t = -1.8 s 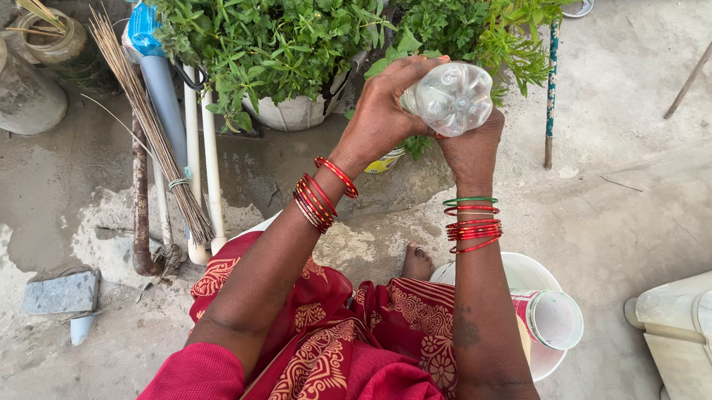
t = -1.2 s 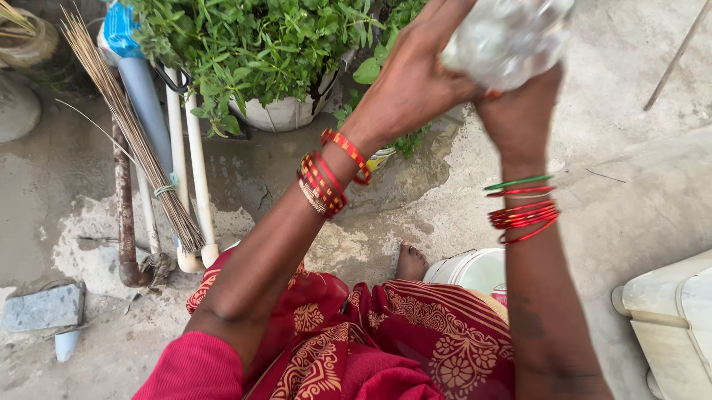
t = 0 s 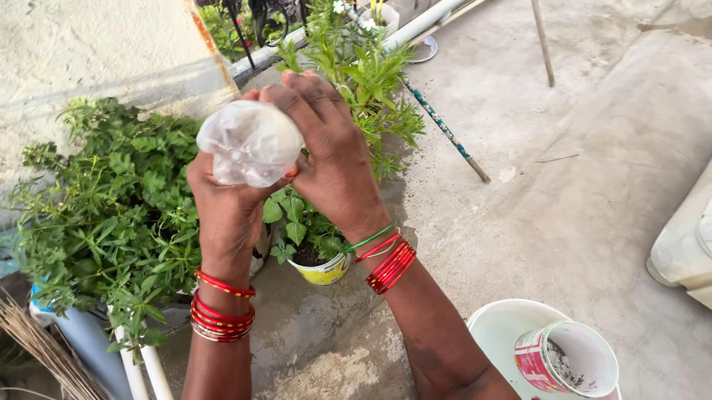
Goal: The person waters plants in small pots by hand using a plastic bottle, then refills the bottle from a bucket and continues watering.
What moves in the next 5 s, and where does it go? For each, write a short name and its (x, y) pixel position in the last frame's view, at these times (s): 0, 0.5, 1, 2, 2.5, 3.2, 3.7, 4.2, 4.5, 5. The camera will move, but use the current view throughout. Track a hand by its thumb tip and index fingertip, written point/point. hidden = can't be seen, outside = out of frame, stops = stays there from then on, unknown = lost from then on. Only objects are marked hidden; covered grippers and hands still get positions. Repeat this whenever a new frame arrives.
clear plastic bottle with black cap: (256, 138) (266, 126) (270, 126) (261, 124) (265, 130) (265, 128) (255, 122) (259, 126) stops
left hand: (296, 165)/(252, 96) (280, 145)/(251, 96) (283, 145)/(252, 96) (285, 149)/(240, 89) (269, 139)/(249, 97) (269, 135)/(245, 93) (280, 149)/(238, 85) (264, 137)/(242, 90) stops
right hand: (264, 153)/(267, 84) (271, 138)/(271, 85) (267, 148)/(273, 94) (255, 149)/(274, 83) (262, 146)/(274, 91) (258, 148)/(273, 89) (260, 142)/(271, 77) (251, 152)/(273, 81) stops

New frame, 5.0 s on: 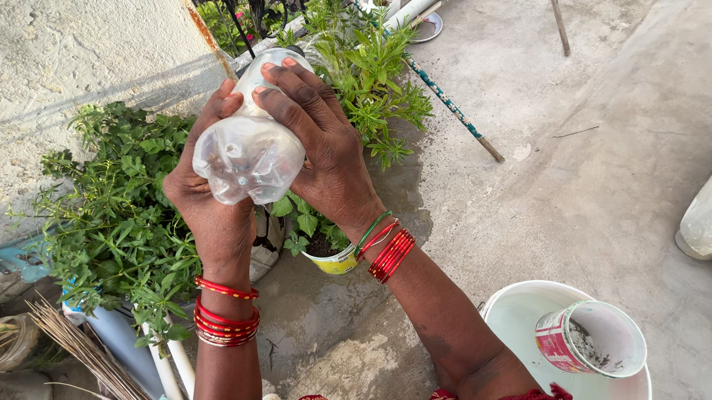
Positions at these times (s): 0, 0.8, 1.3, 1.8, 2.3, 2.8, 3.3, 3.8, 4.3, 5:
clear plastic bottle with black cap: (255, 131) (226, 133) (181, 275) (194, 262) (217, 259) (200, 271) (219, 271) (273, 261) (323, 281) (286, 228)
left hand: (259, 140)/(230, 97) (243, 144)/(205, 99) (175, 283)/(175, 197) (235, 291)/(170, 227) (253, 284)/(200, 228) (233, 302)/(185, 238) (257, 300)/(212, 237) (304, 284)/(255, 229) (345, 309)/(308, 247) (315, 253)/(258, 187)
right hand: (252, 154)/(260, 94) (237, 156)/(238, 85) (239, 366)/(197, 293) outside outside outside unknown

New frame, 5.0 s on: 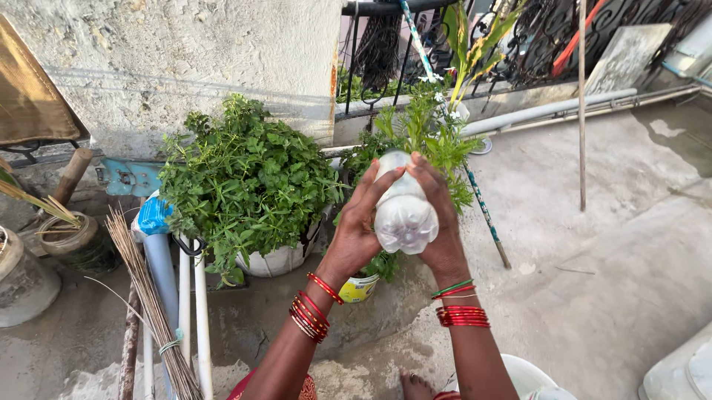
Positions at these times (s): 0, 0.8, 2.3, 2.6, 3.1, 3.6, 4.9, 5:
clear plastic bottle with black cap: (402, 202) (443, 198) (433, 202) (455, 198) (403, 203) (382, 199) (390, 203) (390, 204)
left hand: (409, 226)/(403, 170) (431, 226)/(431, 160) (421, 236)/(409, 164) (426, 227)/(435, 178) (405, 224)/(390, 164) (381, 212)/(372, 162) (402, 228)/(375, 171) (406, 230)/(376, 171)
right hand: (388, 218)/(414, 169) (424, 192)/(457, 164) (398, 219)/(433, 169) (399, 219)/(436, 167) (379, 217)/(425, 160) (373, 216)/(405, 166) (374, 222)/(412, 163) (373, 223)/(412, 165)

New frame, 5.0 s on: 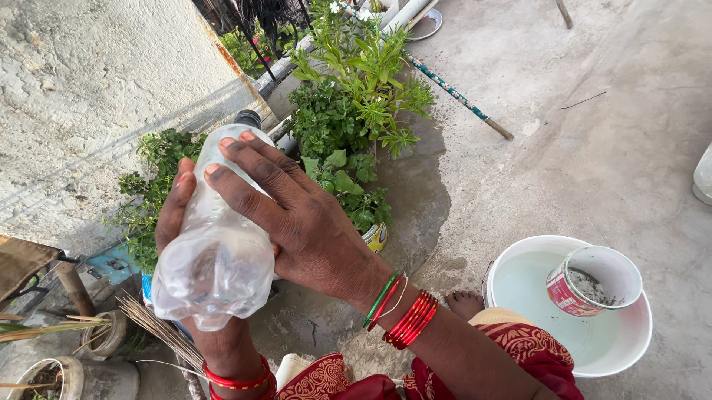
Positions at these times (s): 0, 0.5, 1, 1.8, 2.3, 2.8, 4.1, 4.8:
clear plastic bottle with black cap: (220, 224) (219, 226) (214, 221) (214, 220) (213, 225) (207, 227) (213, 228) (204, 236)
left hand: (242, 250)/(186, 194) (236, 239)/(190, 198) (242, 223)/(192, 186) (229, 226)/(172, 185) (235, 231)/(180, 191) (240, 242)/(170, 196) (237, 234)/(182, 192) (227, 244)/(170, 198)
right hand: (231, 245)/(208, 172) (228, 247)/(210, 178) (235, 229)/(204, 166) (223, 235)/(192, 177) (225, 237)/(194, 185) (222, 248)/(186, 192) (226, 239)/(200, 185) (219, 247)/(190, 190)

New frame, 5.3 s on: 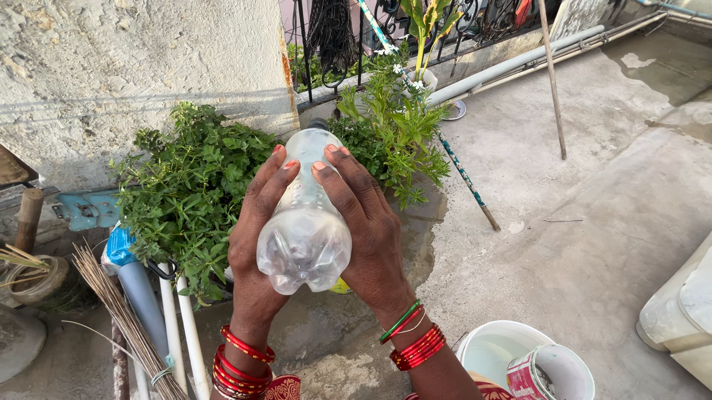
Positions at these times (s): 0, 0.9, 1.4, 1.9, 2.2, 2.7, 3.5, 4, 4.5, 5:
clear plastic bottle with black cap: (308, 212) (313, 211) (326, 207) (324, 206) (327, 212) (314, 218) (303, 215) (340, 197) (346, 159) (351, 141)
left hand: (330, 232)/(294, 167) (335, 235)/(298, 164) (337, 223)/(312, 167) (340, 224)/(309, 168) (332, 225)/(315, 176) (335, 235)/(302, 172) (342, 247)/(302, 184) (366, 228)/(343, 183) (378, 181)/(350, 130) (352, 149)/(335, 112)
right hand: (299, 230)/(320, 167) (309, 227)/(326, 164) (319, 226)/(339, 169) (324, 223)/(336, 168) (334, 224)/(340, 177) (310, 234)/(325, 173) (319, 231)/(330, 176) (358, 217)/(371, 154) (366, 170)/(370, 120) (360, 150)/(359, 116)

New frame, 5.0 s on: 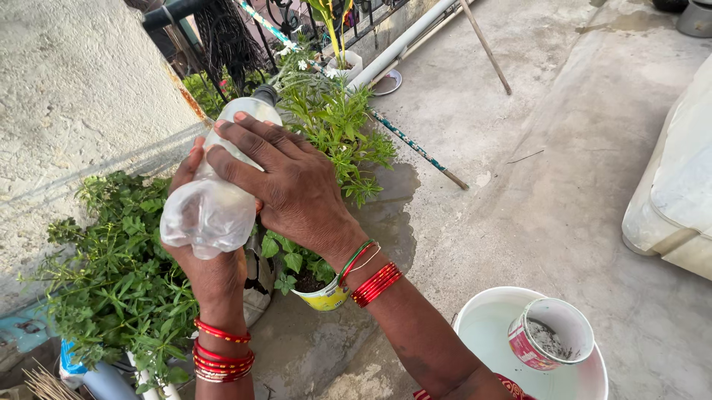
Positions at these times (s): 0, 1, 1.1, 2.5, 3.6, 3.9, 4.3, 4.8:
left hand: (226, 192)/(193, 155) (234, 193)/(199, 158) (241, 194)/(204, 157) (248, 198)/(213, 162) (248, 206)/(198, 164) (259, 211)/(199, 165) (267, 217)/(212, 173) (267, 213)/(214, 170)
right hand: (241, 187)/(214, 154) (243, 185)/(219, 154) (243, 185)/(222, 151) (243, 187)/(230, 148) (231, 191)/(224, 148) (229, 192)/(225, 143) (238, 188)/(227, 152) (243, 191)/(232, 142)

